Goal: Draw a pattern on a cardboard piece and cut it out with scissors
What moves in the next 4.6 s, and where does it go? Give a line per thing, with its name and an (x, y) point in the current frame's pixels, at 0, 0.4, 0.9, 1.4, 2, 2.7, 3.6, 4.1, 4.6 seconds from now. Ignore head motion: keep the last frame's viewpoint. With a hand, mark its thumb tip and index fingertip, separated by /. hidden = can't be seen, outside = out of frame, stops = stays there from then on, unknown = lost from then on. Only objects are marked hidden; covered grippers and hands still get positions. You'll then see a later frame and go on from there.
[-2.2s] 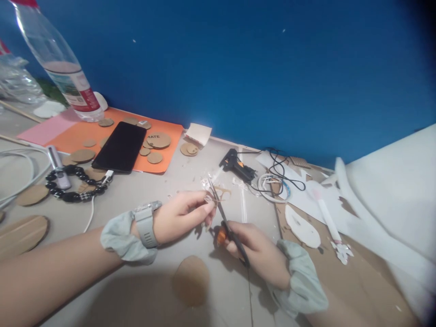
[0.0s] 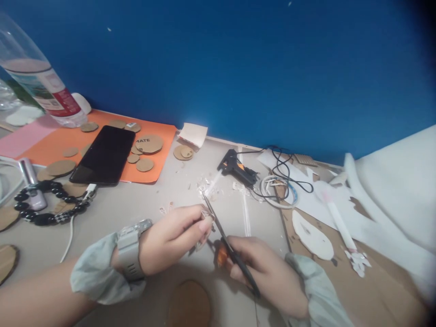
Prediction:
right hand: (219, 266)/(225, 271) (228, 268)/(221, 269) (231, 270)/(219, 273) (227, 268)/(226, 272) (225, 265)/(225, 269) (221, 261)/(228, 269) (220, 255)/(234, 267) (219, 256)/(235, 269) (223, 265)/(225, 271)

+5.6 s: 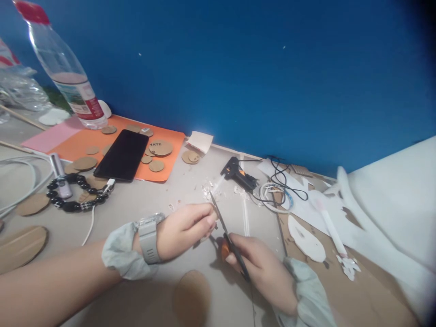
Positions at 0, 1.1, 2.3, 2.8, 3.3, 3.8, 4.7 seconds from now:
black scissors with orange handle insert: (227, 234) (234, 230) (249, 234) (248, 234) (248, 232) (244, 237) (227, 239)
tiny cardboard cutout: (215, 212) (214, 215) (219, 244) (220, 250) (218, 244) (218, 241) (214, 216)
left hand: (214, 215)/(206, 234) (214, 217)/(205, 234) (208, 250)/(201, 253) (210, 253)/(209, 264) (212, 246)/(205, 253) (216, 243)/(211, 251) (215, 212)/(207, 231)
right hand: (222, 251)/(235, 263) (229, 239)/(228, 257) (224, 242)/(228, 247) (224, 243)/(228, 249) (225, 243)/(229, 248) (224, 250)/(226, 257) (234, 260)/(219, 265)

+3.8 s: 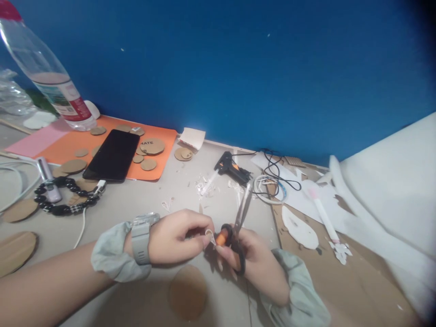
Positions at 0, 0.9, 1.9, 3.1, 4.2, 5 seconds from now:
black scissors with orange handle insert: (236, 230) (220, 233) (222, 235) (221, 235) (222, 233) (221, 231)
tiny cardboard cutout: (211, 235) (206, 211) (207, 211) (207, 210) (208, 208) (206, 206)
left hand: (209, 238)/(204, 246) (206, 207)/(199, 227) (206, 208)/(199, 227) (206, 207)/(201, 225) (205, 208)/(202, 224) (205, 207)/(204, 221)
right hand: (216, 244)/(220, 251) (225, 253)/(214, 259) (228, 256)/(216, 264) (228, 256)/(214, 263) (226, 253)/(215, 260) (225, 250)/(216, 261)

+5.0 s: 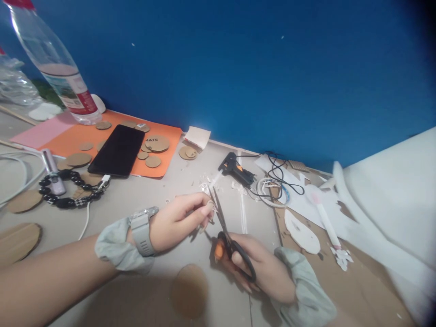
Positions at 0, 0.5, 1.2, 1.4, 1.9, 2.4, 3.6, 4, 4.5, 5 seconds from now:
black scissors with orange handle insert: (225, 232) (224, 232) (222, 230) (221, 230) (221, 231) (221, 231) (243, 227) (249, 228) (235, 230) (224, 233)
tiny cardboard cutout: (212, 206) (210, 205) (208, 202) (208, 201) (206, 200) (206, 200) (218, 233) (222, 232) (218, 224) (214, 213)
left hand: (211, 206)/(209, 221) (209, 206)/(206, 222) (207, 203)/(203, 220) (208, 202)/(202, 219) (207, 202)/(200, 217) (207, 203)/(200, 217) (218, 231)/(214, 239) (220, 234)/(212, 242) (214, 227)/(212, 237) (212, 213)/(205, 228)
right hand: (230, 251)/(219, 262) (226, 249)/(219, 260) (216, 242)/(225, 259) (217, 242)/(225, 259) (216, 244)/(225, 258) (217, 244)/(225, 257) (219, 237)/(225, 242) (223, 234)/(228, 243) (223, 243)/(221, 249) (229, 250)/(216, 259)

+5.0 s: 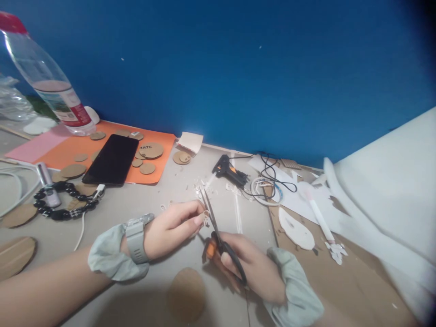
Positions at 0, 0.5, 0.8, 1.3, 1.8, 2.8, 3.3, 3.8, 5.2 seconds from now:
black scissors with orange handle insert: (217, 234) (215, 233) (215, 232) (215, 232) (231, 220) (232, 223) (238, 217) (237, 217) (236, 208)
tiny cardboard cutout: (206, 215) (205, 214) (205, 214) (205, 212) (195, 191) (167, 202) (168, 203) (169, 204) (168, 199)
left hand: (205, 215)/(198, 230) (205, 215)/(198, 228) (206, 215)/(196, 230) (206, 214)/(196, 229) (195, 197)/(184, 211) (167, 196)/(155, 208) (197, 230)/(207, 222) unknown
right hand: (220, 250)/(211, 260) (217, 250)/(211, 260) (217, 250)/(211, 260) (214, 248)/(212, 260) (226, 227)/(218, 240) (232, 235)/(218, 240) (234, 224)/(222, 233) (222, 225)/(220, 209) (224, 221)/(220, 217)

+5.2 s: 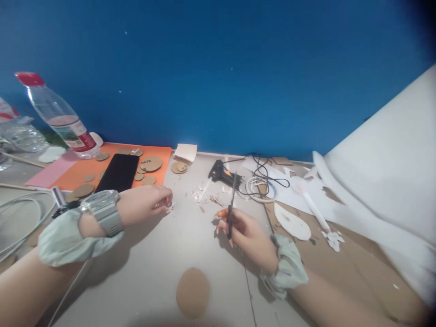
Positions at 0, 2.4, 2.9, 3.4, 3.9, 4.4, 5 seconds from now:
black scissors with orange handle insert: (231, 208) hidden hidden (293, 150) (261, 197) (237, 204) (240, 224)
white and pink pen: (314, 208) (314, 208) (314, 208) (304, 206) (299, 203) stops
left hand: (169, 206)/(165, 208) (227, 277)/(218, 284) (220, 255)/(216, 265) (217, 255)/(216, 263) (206, 228)/(213, 238) (212, 233)/(213, 251) (210, 230)/(202, 248)

